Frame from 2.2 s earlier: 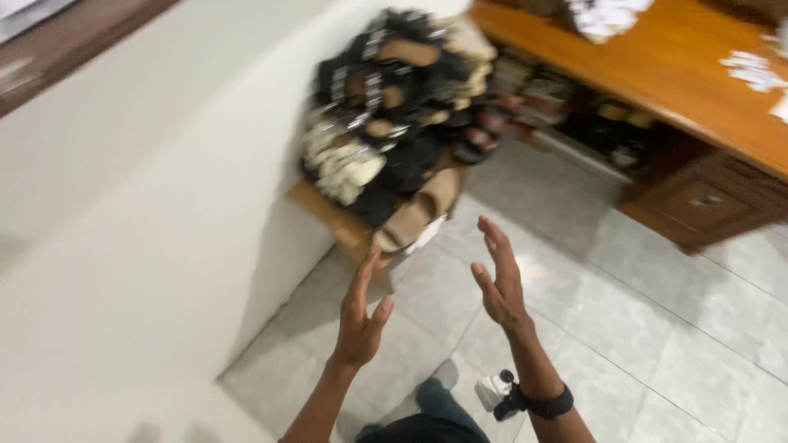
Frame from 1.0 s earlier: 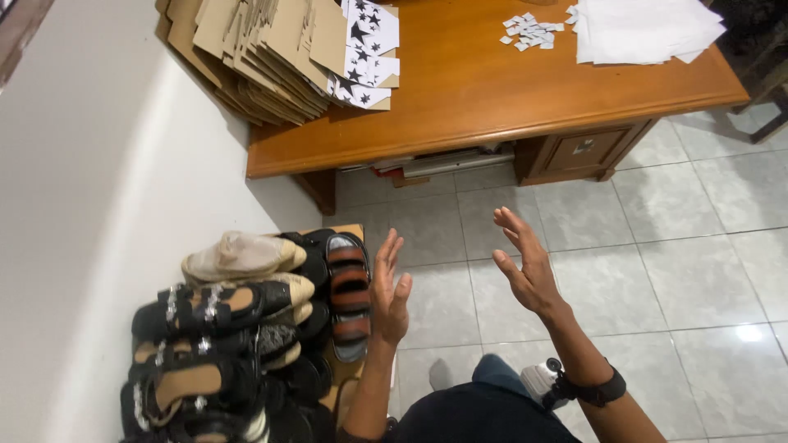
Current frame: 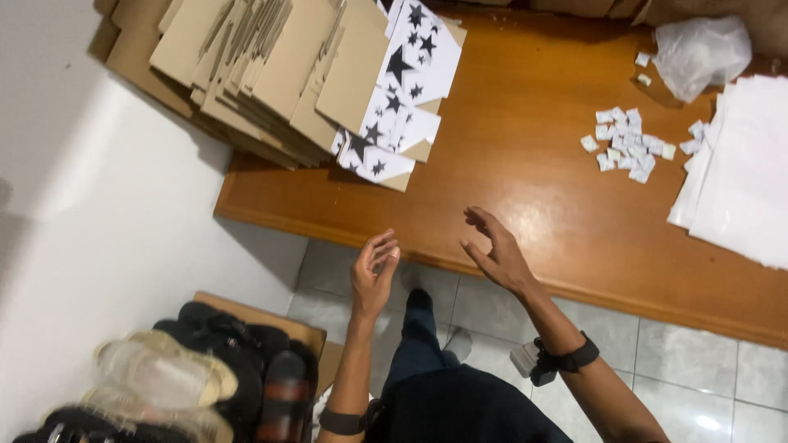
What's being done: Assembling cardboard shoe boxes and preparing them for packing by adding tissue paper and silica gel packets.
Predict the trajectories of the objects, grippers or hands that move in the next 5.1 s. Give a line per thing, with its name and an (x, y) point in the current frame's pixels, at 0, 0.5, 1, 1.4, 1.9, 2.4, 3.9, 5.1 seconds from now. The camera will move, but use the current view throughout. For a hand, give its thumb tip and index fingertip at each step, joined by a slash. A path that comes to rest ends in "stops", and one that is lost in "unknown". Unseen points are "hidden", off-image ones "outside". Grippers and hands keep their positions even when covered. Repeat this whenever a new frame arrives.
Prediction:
white cardboard shoe box with black stars: (392, 81) (392, 81) (376, 95) (389, 97) (398, 59) (432, 53) (477, 158) (448, 183)
left hand: (396, 252)/(391, 235) (387, 167)/(386, 162) (393, 153)/(388, 154) (394, 150)/(389, 151) (409, 144)/(390, 126) (418, 126)/(417, 134) (426, 121)/(422, 101) (445, 179)/(428, 141)
right hand: (463, 240)/(471, 207) (411, 145)/(418, 126) (402, 127)/(403, 107) (409, 122)/(408, 112) (423, 56)/(425, 59) (490, 54)/(488, 57) (552, 98)/(552, 85) (444, 156)/(463, 139)

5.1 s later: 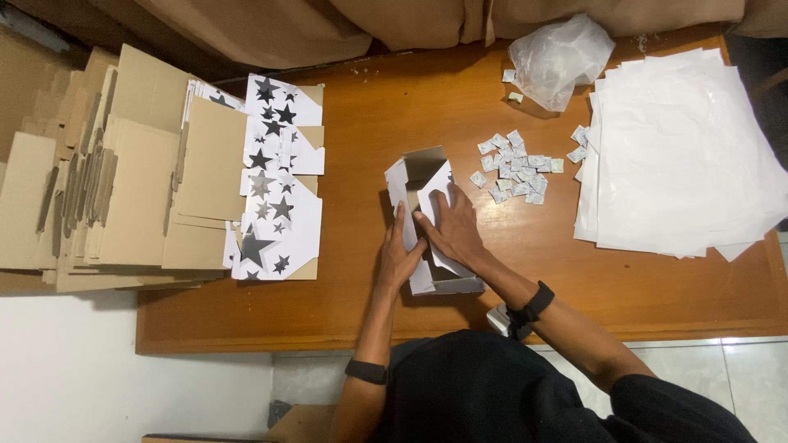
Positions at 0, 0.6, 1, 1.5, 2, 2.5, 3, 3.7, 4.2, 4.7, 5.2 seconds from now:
white cardboard shoe box with black stars: (433, 224) (434, 230) (438, 224) (437, 228) (440, 222) (446, 222) (446, 225) (446, 235) (445, 239) stops
left hand: (424, 242)/(398, 201) (428, 242)/(402, 205) (427, 247)/(409, 204) (434, 246)/(413, 200) (443, 239)/(420, 194) (454, 245)/(426, 199) (449, 241)/(430, 206) (450, 249)/(424, 208) (444, 253)/(420, 210) (449, 252)/(425, 210) (447, 258)/(423, 217)
right hand: (417, 218)/(436, 193) (430, 233)/(439, 192) (431, 215)/(451, 151) (447, 231)/(464, 204) (465, 312)/(462, 296) (467, 282)/(464, 270) (465, 270)/(462, 249) (460, 270)/(464, 260) (462, 268)/(478, 261) (460, 271)/(472, 261) (449, 274)/(458, 234)

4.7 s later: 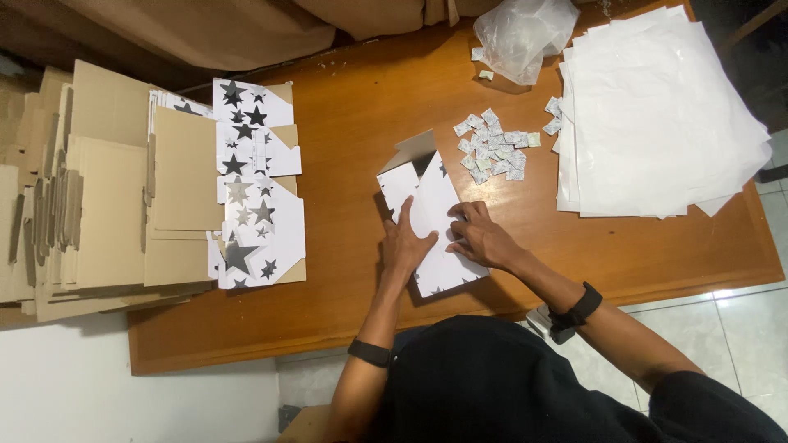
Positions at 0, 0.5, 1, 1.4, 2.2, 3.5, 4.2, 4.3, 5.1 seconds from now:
white cardboard shoe box with black stars: (431, 221) (430, 227) (437, 231) (440, 235) (441, 236) (439, 202) (449, 167) (444, 172) (436, 192)
left hand: (436, 236)/(407, 196) (435, 242)/(406, 203) (439, 243)/(410, 205) (437, 234)/(412, 209) (431, 233)/(410, 211) (415, 192)/(392, 136) (380, 212)/(352, 169) (385, 222)/(357, 190) (411, 259)/(376, 231)
right hand: (449, 253)/(460, 241) (438, 257)/(443, 217) (429, 168)/(414, 135) (439, 190)/(417, 188) (446, 207)/(422, 205) (482, 244)/(496, 221) (515, 228)/(568, 152) (509, 233)/(543, 174) (498, 245)/(511, 220)

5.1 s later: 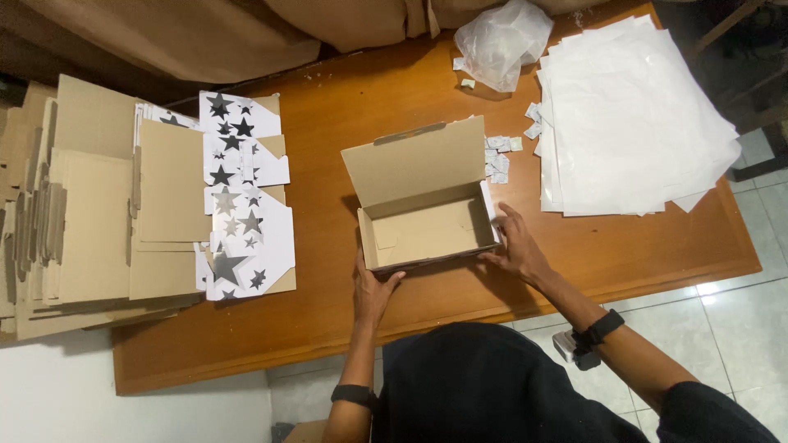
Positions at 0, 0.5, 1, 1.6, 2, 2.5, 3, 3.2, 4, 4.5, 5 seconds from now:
white cardboard shoe box with black stars: (425, 209) (424, 215) (427, 206) (423, 189) (468, 200) stops
white tissue paper sheet: hidden hidden hidden hidden hidden hidden (590, 93) (590, 93) (601, 93) (649, 64) (615, 152)
left hand: (403, 273)/(367, 248) (390, 256)/(375, 238) (388, 256)/(375, 236) (389, 282)/(376, 250) (462, 300)/(462, 268) (568, 225)/(553, 202) (595, 114)/(579, 107) (594, 96)/(575, 92) (589, 104)/(572, 87) (654, 2)/outside (582, 131)/(590, 118)
right hand: (487, 253)/(497, 226) (474, 242)/(491, 198) (487, 230)/(495, 199) (520, 281)/(542, 246) (584, 317)/(606, 287) (674, 243)/(686, 217) (683, 118)/(685, 101) (676, 86)/(681, 71) (677, 80)/(675, 64) (738, 75)/(724, 65) (741, 162)/(742, 136)

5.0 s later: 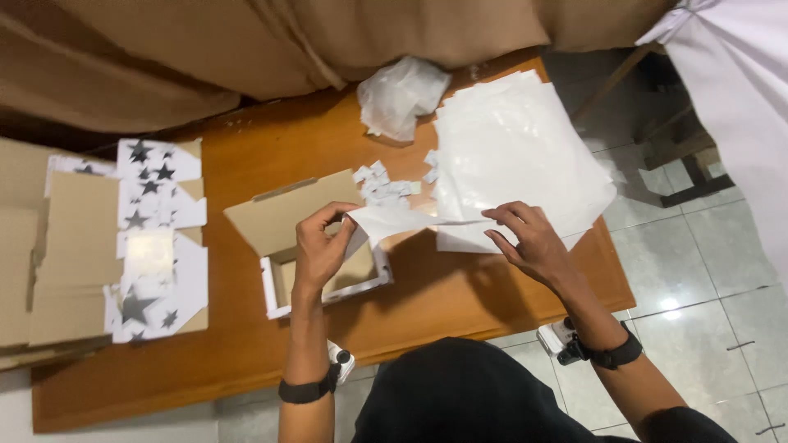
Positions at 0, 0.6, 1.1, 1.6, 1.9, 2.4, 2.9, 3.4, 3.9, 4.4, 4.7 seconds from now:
white tissue paper sheet: (419, 224) (365, 302) (371, 278) (364, 273) (367, 262) (357, 270) (361, 265) (359, 265) (363, 266) (360, 266) (377, 276)
left hand: (354, 219)/(359, 209) (270, 300)/(275, 298) (294, 291)/(295, 297) (306, 282)/(297, 271) (339, 285)/(332, 262) (335, 282)/(326, 248) (341, 286)/(332, 247) (332, 271)/(335, 253) (327, 287)/(338, 248) (330, 279)/(336, 250) (338, 267)/(338, 255)
right hand: (489, 237)/(485, 218) (422, 290)/(438, 265) (419, 253)/(427, 253) (399, 252)/(404, 223) (382, 271)/(373, 245) (364, 272)/(358, 241) (380, 254)/(363, 235) (371, 252)/(364, 238) (380, 254)/(371, 233) (384, 268)/(374, 241) (371, 268)/(378, 245)

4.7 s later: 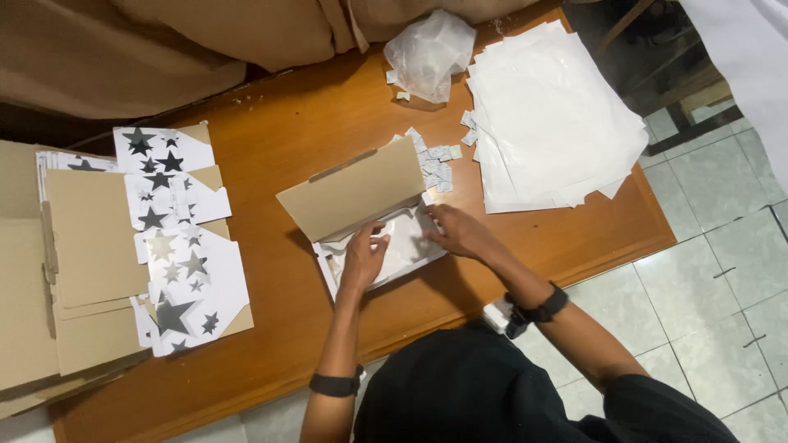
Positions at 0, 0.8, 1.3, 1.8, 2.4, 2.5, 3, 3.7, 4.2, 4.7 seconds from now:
small white silica gel packet: hidden hidden (479, 144) (500, 143) (444, 239) (433, 247) (425, 250) stops
left hand: (387, 237)/(383, 224) (506, 172)/(491, 165) (477, 165)/(463, 161) (505, 149)/(490, 146) (440, 242)/(439, 238) (428, 250)/(428, 247) (411, 278)/(405, 273) (399, 300)/(407, 283) (402, 299)/(403, 283) (395, 298)/(404, 284)
right hand: (425, 234)/(427, 209) (505, 166)/(504, 160) (484, 147)/(481, 135) (505, 137)/(509, 135) (451, 235)/(449, 227) (439, 245)/(437, 240) (445, 259)/(443, 249) (464, 264)/(450, 260) (470, 268)/(450, 262) (471, 268)/(453, 263)

